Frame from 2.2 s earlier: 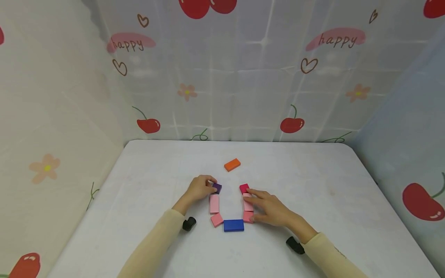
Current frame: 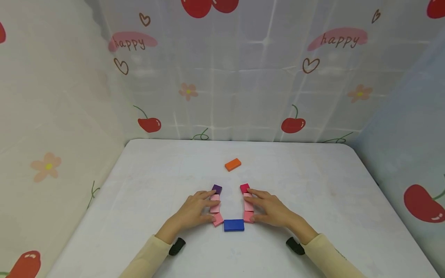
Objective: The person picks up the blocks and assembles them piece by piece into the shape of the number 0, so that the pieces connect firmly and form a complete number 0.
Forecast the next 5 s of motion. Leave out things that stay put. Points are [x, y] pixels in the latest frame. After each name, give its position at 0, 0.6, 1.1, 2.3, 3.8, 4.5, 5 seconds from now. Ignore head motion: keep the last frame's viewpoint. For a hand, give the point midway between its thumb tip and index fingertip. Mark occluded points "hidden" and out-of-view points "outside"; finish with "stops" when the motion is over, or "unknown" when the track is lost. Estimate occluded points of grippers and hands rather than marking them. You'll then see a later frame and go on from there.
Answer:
orange rectangular block: [233, 164] [233, 164] [233, 164] [232, 164] [233, 174] [232, 180] [232, 183]
right hand: [249, 208] [249, 209] [248, 207] [240, 157] [240, 172] [239, 179] [238, 180]

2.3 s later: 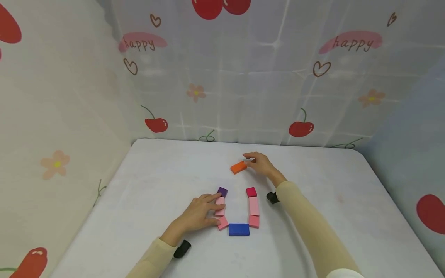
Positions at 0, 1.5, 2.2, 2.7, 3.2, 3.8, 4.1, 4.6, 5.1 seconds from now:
orange rectangular block: [238, 167] [239, 177] [238, 183] stops
right hand: [246, 159] [246, 174] [245, 181] [244, 183] [244, 184] [244, 184] [244, 183] [256, 182] [267, 194]

